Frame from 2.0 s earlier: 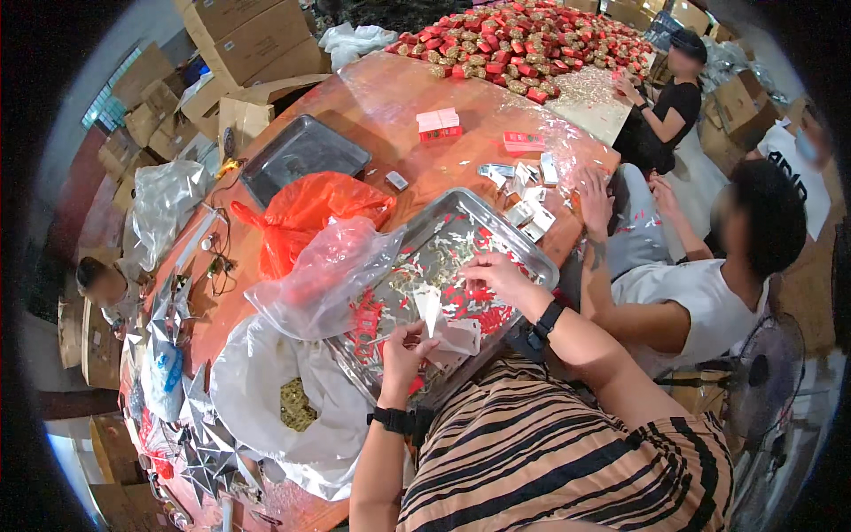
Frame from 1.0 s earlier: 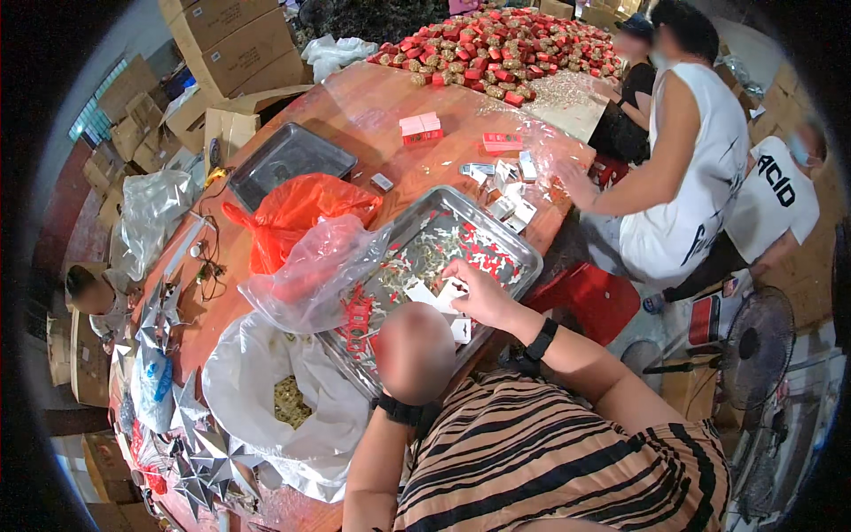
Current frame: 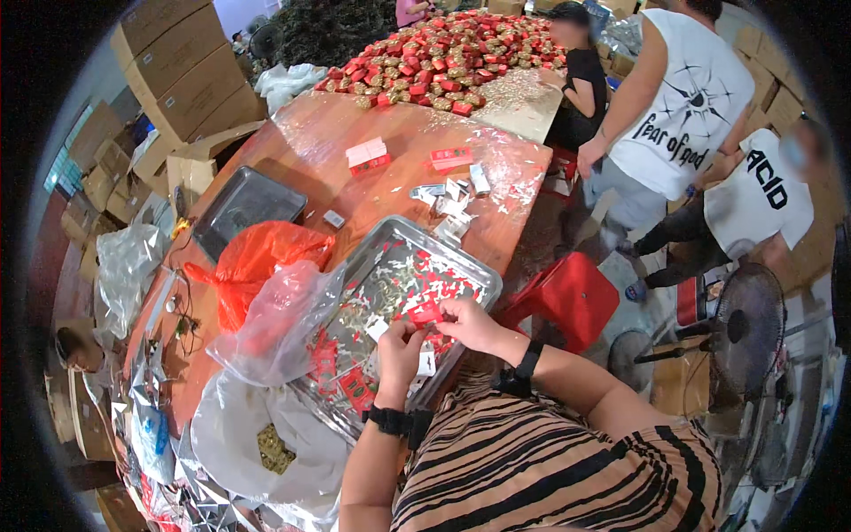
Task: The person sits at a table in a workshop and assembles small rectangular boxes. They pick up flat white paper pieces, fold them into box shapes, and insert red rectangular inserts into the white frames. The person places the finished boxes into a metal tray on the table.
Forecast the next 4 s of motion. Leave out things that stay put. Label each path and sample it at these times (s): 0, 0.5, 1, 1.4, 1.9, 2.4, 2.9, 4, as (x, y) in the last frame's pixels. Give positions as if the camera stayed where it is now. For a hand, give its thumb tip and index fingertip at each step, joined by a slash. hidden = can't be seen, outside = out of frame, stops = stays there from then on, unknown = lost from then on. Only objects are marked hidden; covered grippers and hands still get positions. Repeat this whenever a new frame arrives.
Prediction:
red and white folding paper card: (423, 315) (489, 212) (476, 212) stops
red and white folding paper card: hidden hidden (385, 338) (386, 342) (384, 334) (391, 336) (397, 341) (394, 354)
left hand: (422, 330)/(418, 334) (397, 340)/(390, 337) (392, 359)/(376, 354) (381, 343)/(377, 350) (375, 338)/(371, 342) (380, 338)/(375, 340) (386, 342)/(384, 339) (388, 351)/(390, 348)
right hand: (435, 325)/(442, 325) (484, 225)/(484, 221) (402, 304)/(397, 303) (383, 315)/(389, 316) (393, 325)/(394, 329) (410, 301)/(402, 306) (408, 313)/(388, 308) (414, 333)/(398, 317)

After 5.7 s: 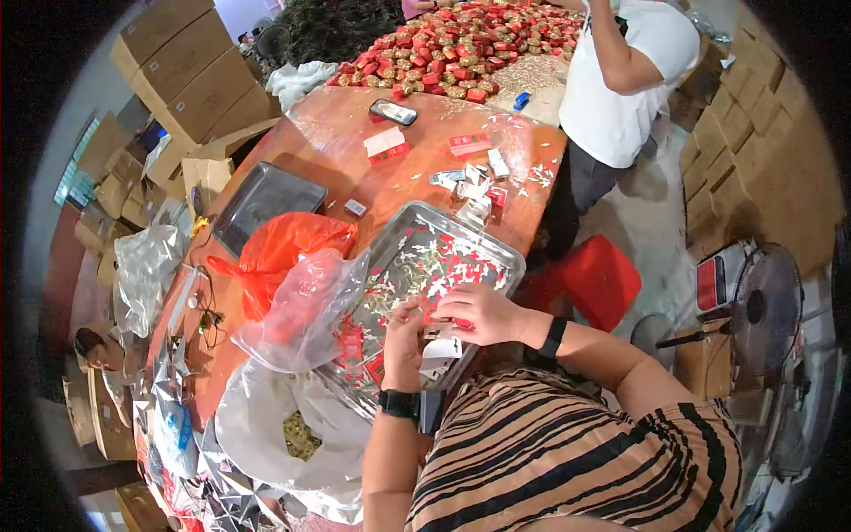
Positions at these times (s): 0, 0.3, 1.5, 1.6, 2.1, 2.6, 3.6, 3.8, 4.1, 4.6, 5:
red and white folding paper card: (436, 319) (434, 318) (520, 171) hidden hidden hidden hidden hidden hidden hidden hidden
red and white folding paper card: hidden hidden hidden hidden (434, 344) (415, 314) (429, 330) (414, 309) (410, 309) (427, 305) (430, 304)
left hand: (427, 314)/(423, 297) (422, 311)/(426, 298) (421, 315)/(415, 313) (422, 333)/(413, 324) (434, 361)/(433, 338) (425, 334)/(406, 324) (420, 344)/(415, 324) (425, 331)/(415, 317) (426, 328)/(394, 317) (430, 330)/(415, 317) (416, 320)/(412, 311)
right hand: (451, 325)/(445, 315) (453, 313)/(447, 305) (515, 187)/(519, 188) (512, 179)/(518, 173) (435, 268)/(435, 268) (437, 251)/(440, 256) (440, 335)/(437, 342) (444, 335)/(435, 339) (444, 287)/(435, 281) (427, 318)/(411, 300) (430, 331)/(401, 302)

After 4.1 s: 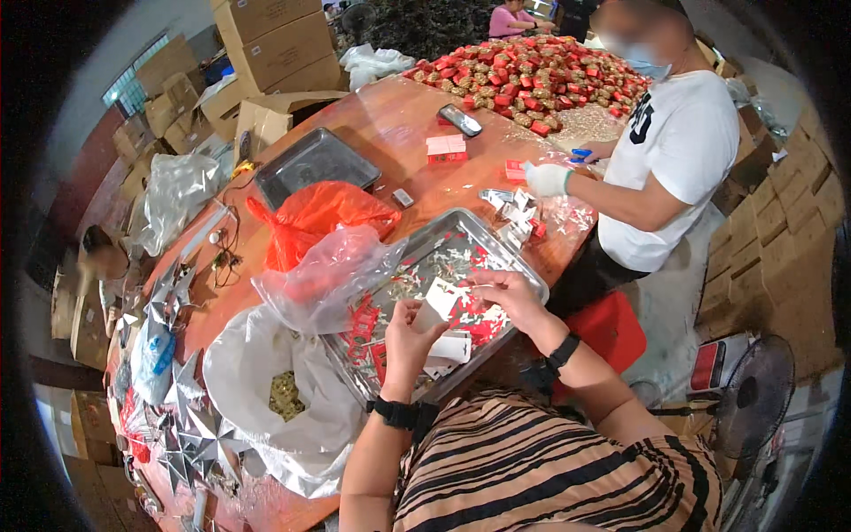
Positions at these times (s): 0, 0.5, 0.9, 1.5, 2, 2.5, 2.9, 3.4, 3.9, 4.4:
red and white folding paper card: (437, 302) (453, 304) (457, 304) (462, 304) (497, 279) (541, 242) (534, 235) stops
red and white folding paper card: hidden hidden hidden hidden hidden hidden (449, 341) (410, 328) (440, 303) (451, 302)
left hand: (448, 324)/(419, 305) (449, 327)/(438, 311) (439, 315)/(437, 306) (453, 315)/(452, 314) (462, 317)/(457, 314) (446, 362)/(444, 334) (444, 358)/(445, 334) (417, 346)/(409, 333) (437, 307)/(447, 303) (445, 311)/(449, 301)
right hand: (476, 290)/(468, 283) (450, 316)/(440, 295) (451, 328)/(435, 291) (471, 305)/(470, 301) (495, 287)/(500, 286) (549, 248)/(560, 236) (455, 292)/(448, 292) (448, 280)/(450, 285) (461, 293)/(461, 296) (473, 288)/(462, 286)

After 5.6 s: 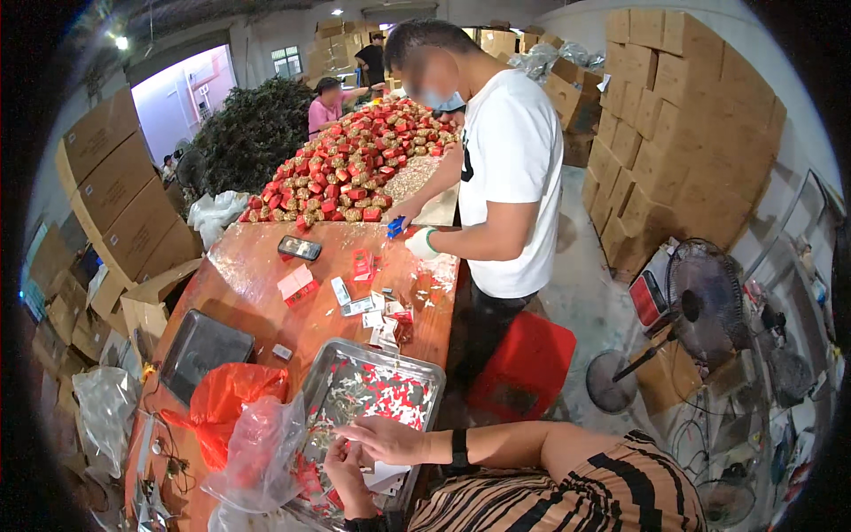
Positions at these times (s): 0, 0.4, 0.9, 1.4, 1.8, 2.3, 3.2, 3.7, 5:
red and white folding paper card: (343, 443) (351, 450) (386, 421) hidden hidden hidden (426, 315) (395, 311) hidden
left hand: (357, 444)/(352, 436) (354, 449)/(350, 438) (382, 440)/(378, 431) (385, 455)/(392, 458) (390, 451)/(397, 456) (410, 462)/(411, 461) (395, 478)/(382, 470) (388, 499)/(375, 488) (391, 478)/(382, 462)
right hand: (365, 449)/(336, 431) (383, 469)/(356, 453) (397, 425)/(392, 425) (393, 450)/(396, 447) (403, 446)/(412, 440) (413, 455)/(418, 452) (424, 326)/(424, 325) (406, 337)/(405, 337) (431, 345)/(426, 343)

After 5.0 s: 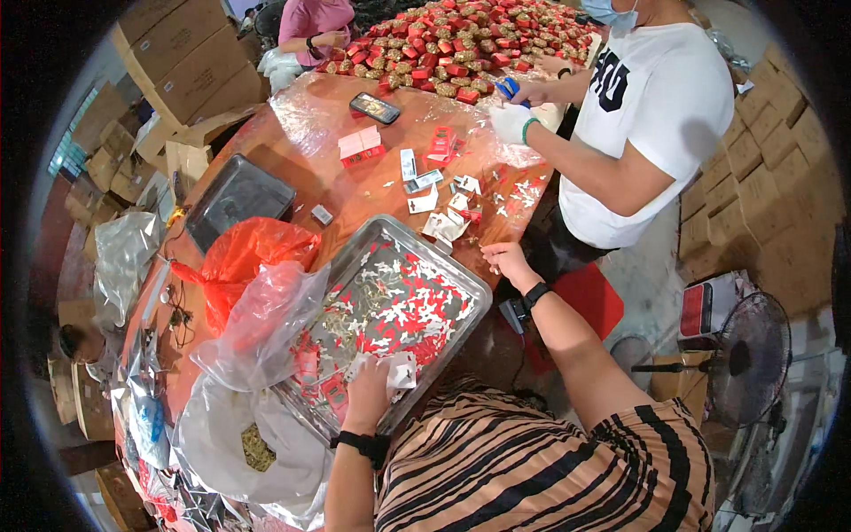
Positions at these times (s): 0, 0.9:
left hand: (391, 387)/(389, 368) (463, 263)/(466, 243)
right hand: (487, 257)/(482, 252) (500, 272)/(494, 265)

